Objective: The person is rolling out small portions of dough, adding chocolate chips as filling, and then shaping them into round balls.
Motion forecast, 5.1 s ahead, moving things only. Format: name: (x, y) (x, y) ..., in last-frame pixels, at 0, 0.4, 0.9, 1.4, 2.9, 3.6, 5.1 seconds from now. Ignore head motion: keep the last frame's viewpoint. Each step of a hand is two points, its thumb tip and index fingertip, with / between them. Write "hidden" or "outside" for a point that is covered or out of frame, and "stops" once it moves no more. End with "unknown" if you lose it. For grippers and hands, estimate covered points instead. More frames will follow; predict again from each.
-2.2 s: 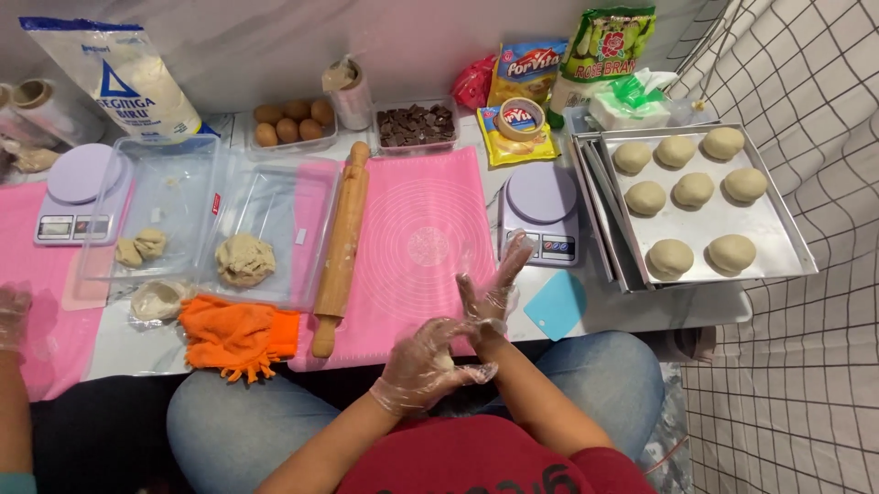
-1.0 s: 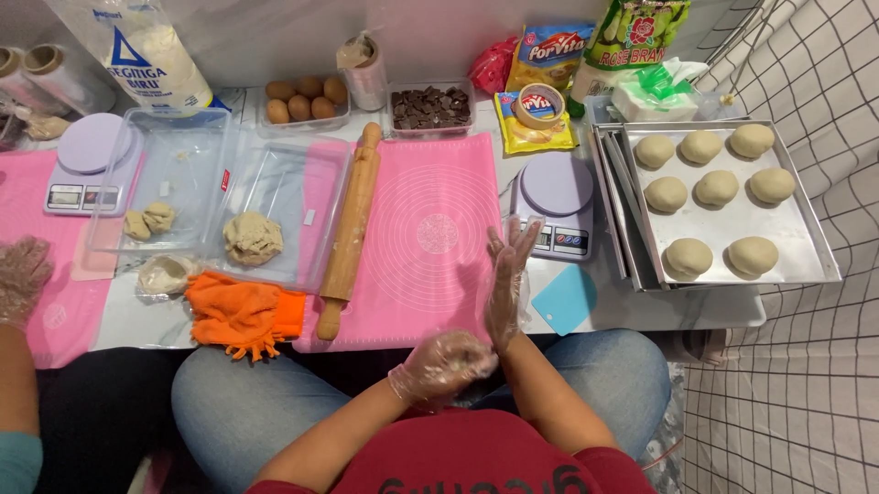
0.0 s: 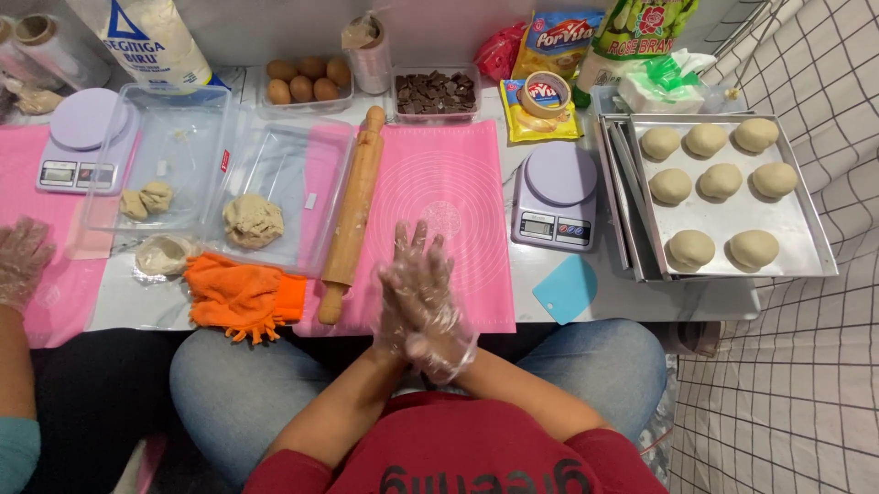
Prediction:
left hand: (350, 265)/(382, 220) (380, 265)/(416, 234) (413, 257)/(427, 226) (370, 302)/(393, 239) (372, 261)/(397, 229) (430, 340)/(424, 286) (418, 325)/(417, 280)
right hand: (387, 308)/(374, 267) (407, 320)/(383, 264) (403, 318)/(380, 268) (385, 315)/(376, 281) (441, 283)/(415, 234) (398, 256)/(405, 222) (427, 221)/(458, 186)

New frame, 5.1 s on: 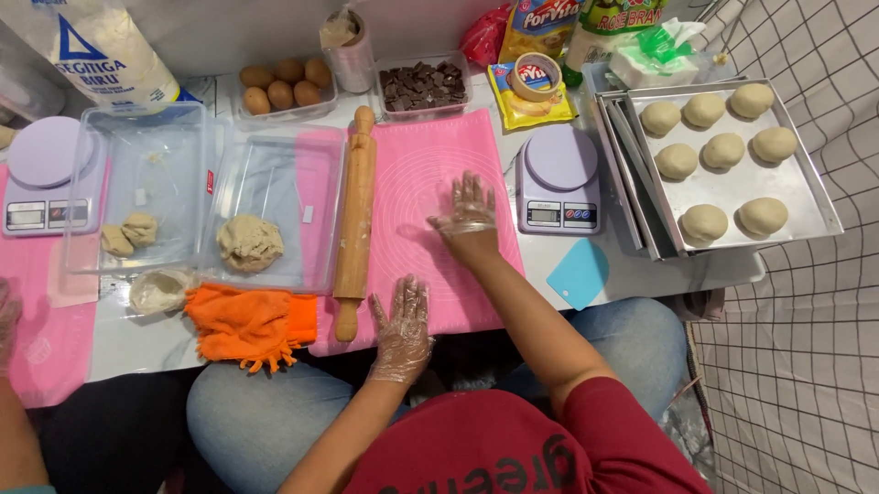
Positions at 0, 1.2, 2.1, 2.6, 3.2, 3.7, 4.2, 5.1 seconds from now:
left hand: (428, 332)/(422, 288) (424, 330)/(420, 290) (423, 327)/(421, 289) (424, 330)/(420, 289) (422, 324)/(421, 289) (421, 334)/(414, 288) (425, 335)/(417, 286) (467, 330)/(457, 308)
right hand: (426, 227)/(452, 187) (410, 250)/(414, 214) (405, 232)/(402, 210) (404, 236)/(413, 198) (417, 252)/(420, 213) (431, 225)/(430, 196) (422, 238)/(418, 214) (491, 298)/(484, 235)

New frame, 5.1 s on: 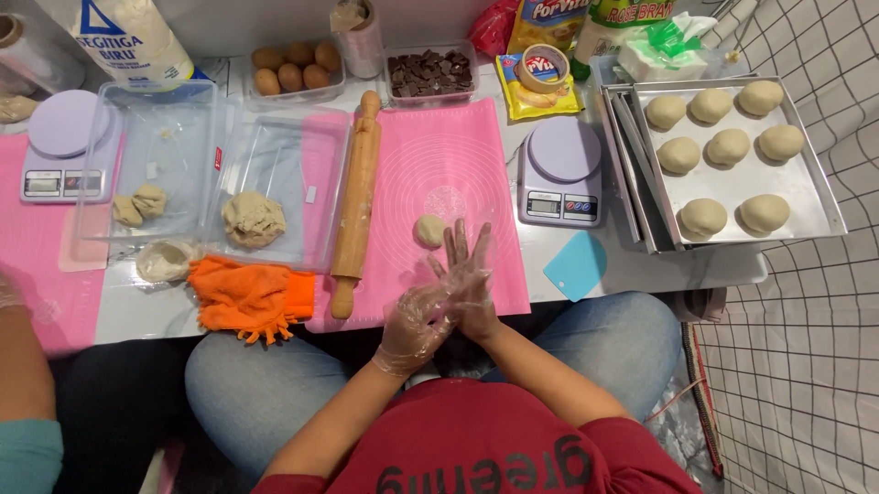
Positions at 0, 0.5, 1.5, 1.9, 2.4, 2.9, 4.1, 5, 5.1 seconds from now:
small dough ball: (430, 231) (430, 231) (447, 214) (442, 214) (435, 213) hidden hidden hidden hidden
left hand: (463, 311)/(453, 290) (472, 332)/(472, 322) (445, 319)/(417, 268) (445, 320)/(416, 271) (444, 318)/(416, 268) (447, 317)/(417, 265) stops
right hand: (487, 279)/(485, 219) (531, 249)/(523, 203) (446, 206)/(457, 188) (403, 221)/(395, 197) (443, 171)/(444, 146) (418, 257)/(405, 239) (394, 227)/(396, 195) (408, 216)/(411, 187) (430, 202)/(436, 173)

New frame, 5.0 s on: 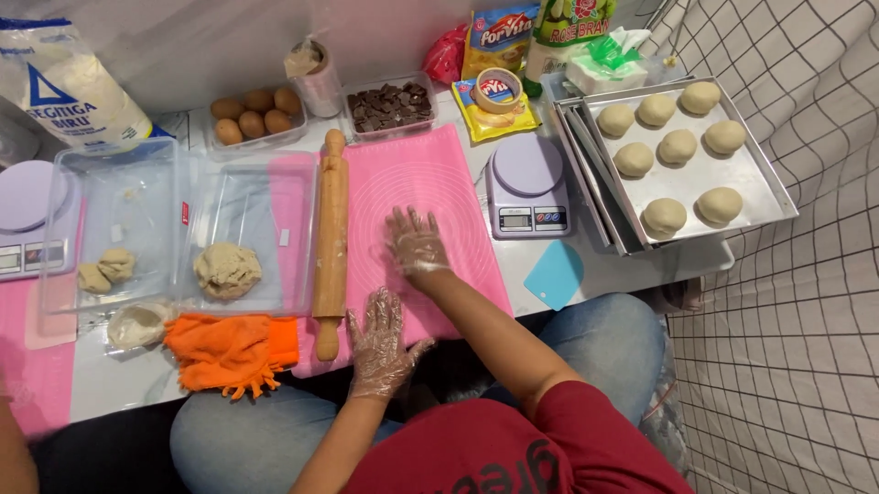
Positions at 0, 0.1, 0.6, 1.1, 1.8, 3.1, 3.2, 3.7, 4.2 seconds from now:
right hand: (388, 248)/(387, 219) (409, 232)/(411, 203) (412, 239)/(423, 210) (418, 234)/(425, 205) (433, 227)/(439, 198) (401, 248)/(405, 218) (381, 264)/(380, 232) (380, 274)/(381, 235) (375, 276)/(383, 233)

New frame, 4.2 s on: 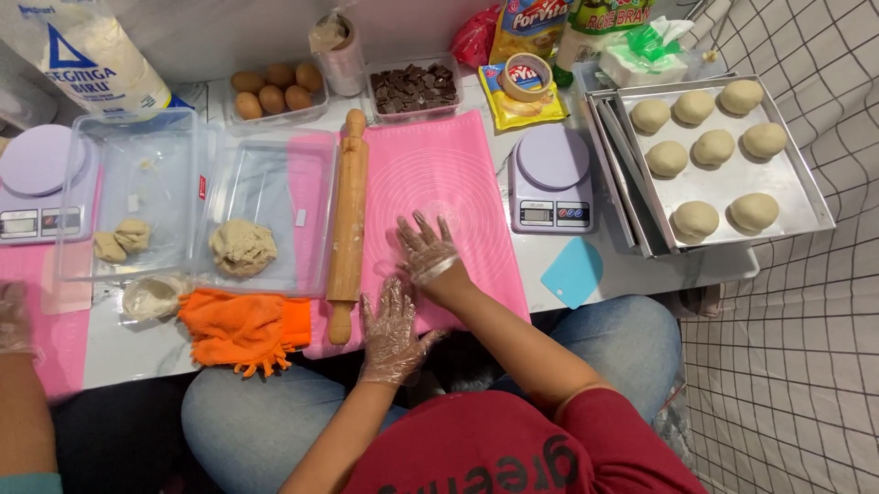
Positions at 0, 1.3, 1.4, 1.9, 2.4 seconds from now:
right hand: (390, 264)/(400, 221) (427, 210)/(439, 181) (419, 227)/(434, 194) (454, 212)/(460, 184) (432, 221)/(436, 194)

